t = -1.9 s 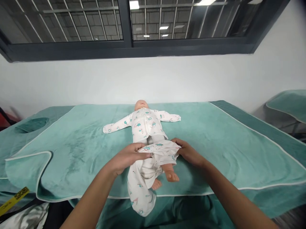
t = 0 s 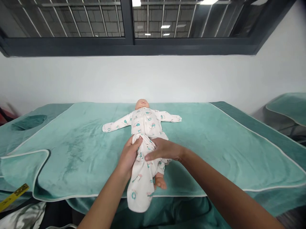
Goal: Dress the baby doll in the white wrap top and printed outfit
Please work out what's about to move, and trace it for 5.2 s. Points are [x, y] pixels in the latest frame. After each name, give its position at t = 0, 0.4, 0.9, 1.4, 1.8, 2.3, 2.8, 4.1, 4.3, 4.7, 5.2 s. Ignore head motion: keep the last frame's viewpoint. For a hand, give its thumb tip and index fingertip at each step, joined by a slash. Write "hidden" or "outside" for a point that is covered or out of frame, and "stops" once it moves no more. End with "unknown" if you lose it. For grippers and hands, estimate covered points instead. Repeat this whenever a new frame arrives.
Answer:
white printed baby pants: [144, 167] [152, 163] [149, 164] [140, 163] [146, 168] [143, 191] [137, 181] [135, 162] [137, 165] [138, 163] [139, 162]
left hand: [144, 136]/[145, 135] [146, 151]/[147, 144] [146, 157]/[149, 152] [139, 149]/[144, 147] [141, 156]/[139, 150] [139, 196]/[138, 187] [135, 176]/[130, 171] [125, 159]/[121, 149] [128, 166]/[126, 152] [128, 160]/[129, 158] [129, 145]/[127, 143]
right hand: [145, 159]/[142, 155] [146, 145]/[142, 143] [147, 145]/[141, 144] [145, 155]/[137, 151] [140, 158]/[139, 156] [148, 173]/[146, 173] [140, 178]/[144, 170] [141, 157]/[139, 158] [145, 156]/[144, 157] [144, 151]/[145, 153] [144, 153]/[143, 148]

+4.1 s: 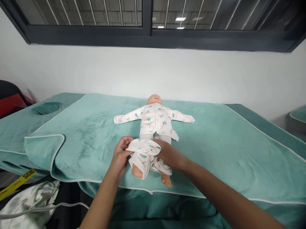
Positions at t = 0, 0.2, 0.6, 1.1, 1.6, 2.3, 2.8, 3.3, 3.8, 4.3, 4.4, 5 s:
white printed baby pants: [147, 156] [149, 160] [150, 158] [150, 157] [155, 158] [155, 158] [154, 161] [157, 159] [159, 159] [155, 151] [155, 150] [157, 144]
left hand: [137, 153]/[134, 143] [140, 160]/[138, 146] [141, 155]/[141, 152] [141, 140]/[138, 137] [153, 135]/[152, 128] [138, 134]/[139, 133] [143, 144]/[143, 146] [152, 146]/[153, 147] [154, 147]/[153, 151] [148, 125]/[149, 125] [147, 121]/[147, 122] [146, 119]/[144, 124]
right hand: [153, 152]/[151, 153] [157, 152]/[156, 153] [155, 147]/[157, 149] [156, 149]/[156, 144] [159, 136]/[160, 132] [176, 141]/[177, 141] [168, 163]/[173, 160] [167, 145]/[169, 148] [170, 138]/[169, 136] [166, 127]/[163, 120] [165, 121]/[163, 119] [166, 117]/[169, 121]

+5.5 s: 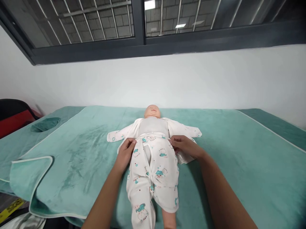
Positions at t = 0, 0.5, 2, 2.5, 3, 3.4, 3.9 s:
white printed baby pants: [152, 170] [151, 170] [157, 167] [156, 166] [155, 162] stops
left hand: [136, 140]/[136, 145] [138, 155]/[141, 143] [139, 138]/[141, 135] [137, 131]/[136, 133] [139, 125]/[140, 126] [136, 122]/[136, 123] [137, 123]/[138, 125]
right hand: [169, 141]/[174, 147] [169, 144]/[171, 145] [170, 131]/[167, 131] [165, 125]/[165, 128] [161, 121]/[163, 124] [162, 118]/[165, 121] [162, 119]/[162, 122]

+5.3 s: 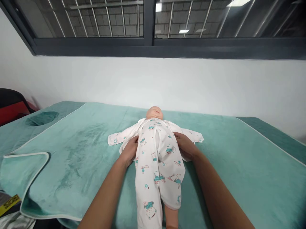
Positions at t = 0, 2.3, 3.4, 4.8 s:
right hand: [169, 139]/[165, 136] [169, 136]/[164, 136] [166, 219]/[158, 208] [179, 206]/[175, 193]

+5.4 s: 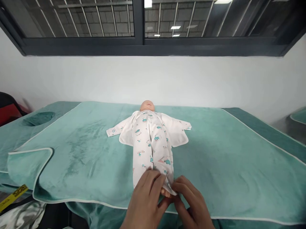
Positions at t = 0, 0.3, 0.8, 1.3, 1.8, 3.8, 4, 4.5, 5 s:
white printed baby pants: [152, 153] [152, 155] [152, 155] [152, 158] [152, 158] [150, 155] [152, 155] [155, 155] [164, 155]
left hand: [166, 193]/[168, 179] [164, 196]/[164, 193] [156, 200]/[170, 201] [141, 184]/[146, 184] [135, 146]/[136, 151] unknown

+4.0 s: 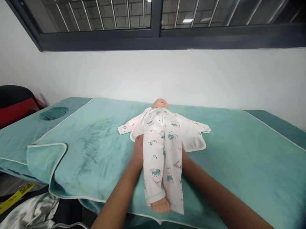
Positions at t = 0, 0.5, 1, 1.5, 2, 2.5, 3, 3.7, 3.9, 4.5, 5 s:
white printed baby pants: [166, 159] [169, 159] [178, 159] [173, 174] stops
white printed baby top: [164, 126] [164, 126] [164, 126] [167, 131] [168, 130] [164, 129] [169, 131] [168, 132] stops
baby doll: [164, 139] [165, 139] [171, 141] stops

